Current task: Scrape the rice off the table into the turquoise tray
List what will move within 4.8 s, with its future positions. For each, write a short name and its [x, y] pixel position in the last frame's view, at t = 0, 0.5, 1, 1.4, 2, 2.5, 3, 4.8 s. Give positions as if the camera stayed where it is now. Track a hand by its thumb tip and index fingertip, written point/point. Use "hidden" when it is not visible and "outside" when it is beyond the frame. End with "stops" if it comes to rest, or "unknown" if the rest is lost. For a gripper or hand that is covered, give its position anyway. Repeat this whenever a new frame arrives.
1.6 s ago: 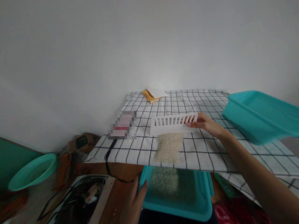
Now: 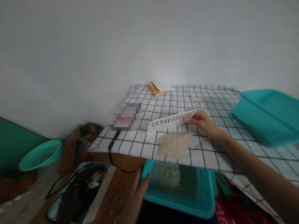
white slotted plastic scraper: [172, 122] [177, 133] [178, 137] [179, 138] [180, 139] [180, 140] [184, 110] [191, 114]
pile of white rice: [174, 144] [176, 146] [179, 149] [180, 150] [182, 150] stops
right hand: [184, 120]/[180, 121] [186, 127]/[183, 127] [188, 128]/[185, 129] [188, 127]/[187, 130] [190, 128]/[187, 130] [190, 129]/[187, 130] [196, 108]/[193, 108] [203, 110]/[202, 109]

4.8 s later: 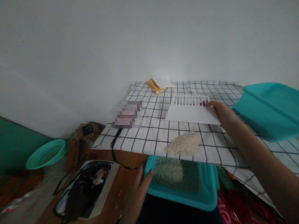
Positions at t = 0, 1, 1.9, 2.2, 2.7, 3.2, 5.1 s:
white slotted plastic scraper: [192, 110] [195, 112] [183, 121] [182, 122] [186, 120] [181, 123] [181, 123]
right hand: [204, 105]/[203, 105] [206, 98]/[207, 106] [193, 109]/[196, 118] [195, 107]/[195, 122] [197, 104]/[199, 116] [192, 111]/[194, 122] [192, 112]/[195, 121]

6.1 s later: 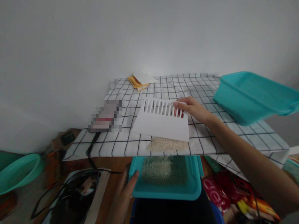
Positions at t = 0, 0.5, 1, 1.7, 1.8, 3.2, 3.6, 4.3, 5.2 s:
white slotted plastic scraper: [162, 119] [162, 124] [160, 127] [160, 130] [161, 128] [164, 118] [163, 120] [163, 125] [161, 128]
pile of white rice: [167, 144] [167, 147] [167, 150] [165, 152] [165, 151] [167, 143] [167, 145] [168, 148] [167, 149]
right hand: [173, 105]/[175, 115] [171, 108]/[174, 118] [169, 110]/[173, 121] [168, 113]/[173, 123] [168, 112]/[173, 122] [173, 104]/[178, 112] [172, 105]/[176, 113] [170, 109]/[173, 119] [169, 111]/[171, 121]

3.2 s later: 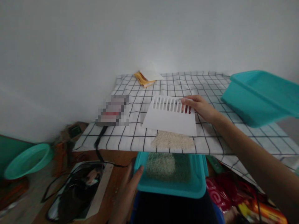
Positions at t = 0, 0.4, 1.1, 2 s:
white slotted plastic scraper: [170, 115] [170, 117] [169, 122] [168, 125]
pile of white rice: [173, 141] [173, 142] [173, 146] [172, 147]
right hand: [181, 101]/[185, 110] [179, 103]/[183, 111] [177, 107]/[180, 117] [176, 109]/[178, 119]

